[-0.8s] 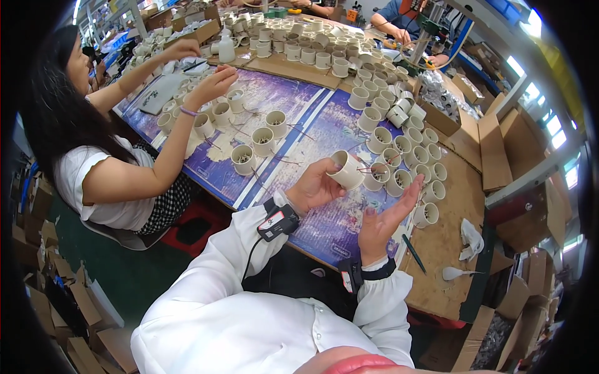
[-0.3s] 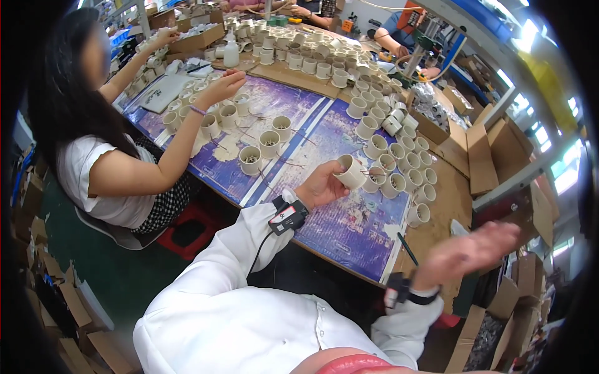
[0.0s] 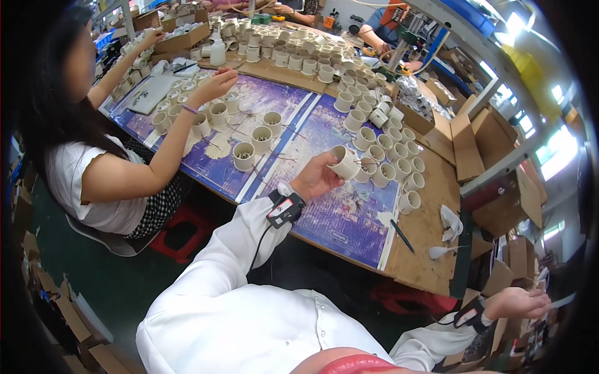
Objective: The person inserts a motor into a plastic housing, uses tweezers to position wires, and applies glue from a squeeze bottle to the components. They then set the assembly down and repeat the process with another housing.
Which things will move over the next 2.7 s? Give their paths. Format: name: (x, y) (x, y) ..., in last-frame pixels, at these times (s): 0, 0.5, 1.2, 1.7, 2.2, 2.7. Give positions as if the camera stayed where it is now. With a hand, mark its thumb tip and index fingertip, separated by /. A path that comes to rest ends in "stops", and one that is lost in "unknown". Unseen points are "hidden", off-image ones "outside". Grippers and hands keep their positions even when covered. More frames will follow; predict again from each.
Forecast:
white plastic housing with motor and wires: (344, 163) (335, 180) (339, 202) (340, 207) (331, 205) (326, 213)
left hand: (334, 157)/(350, 153) (324, 169)/(343, 168) (337, 204)/(350, 189) (337, 209)/(348, 193) (327, 195)/(340, 192) (325, 201)/(335, 204)
right hand: (541, 294)/(552, 292) (370, 228)/(374, 222) (359, 213)/(362, 210) (358, 216)/(362, 215) (355, 214)/(358, 213) (345, 227)/(346, 226)

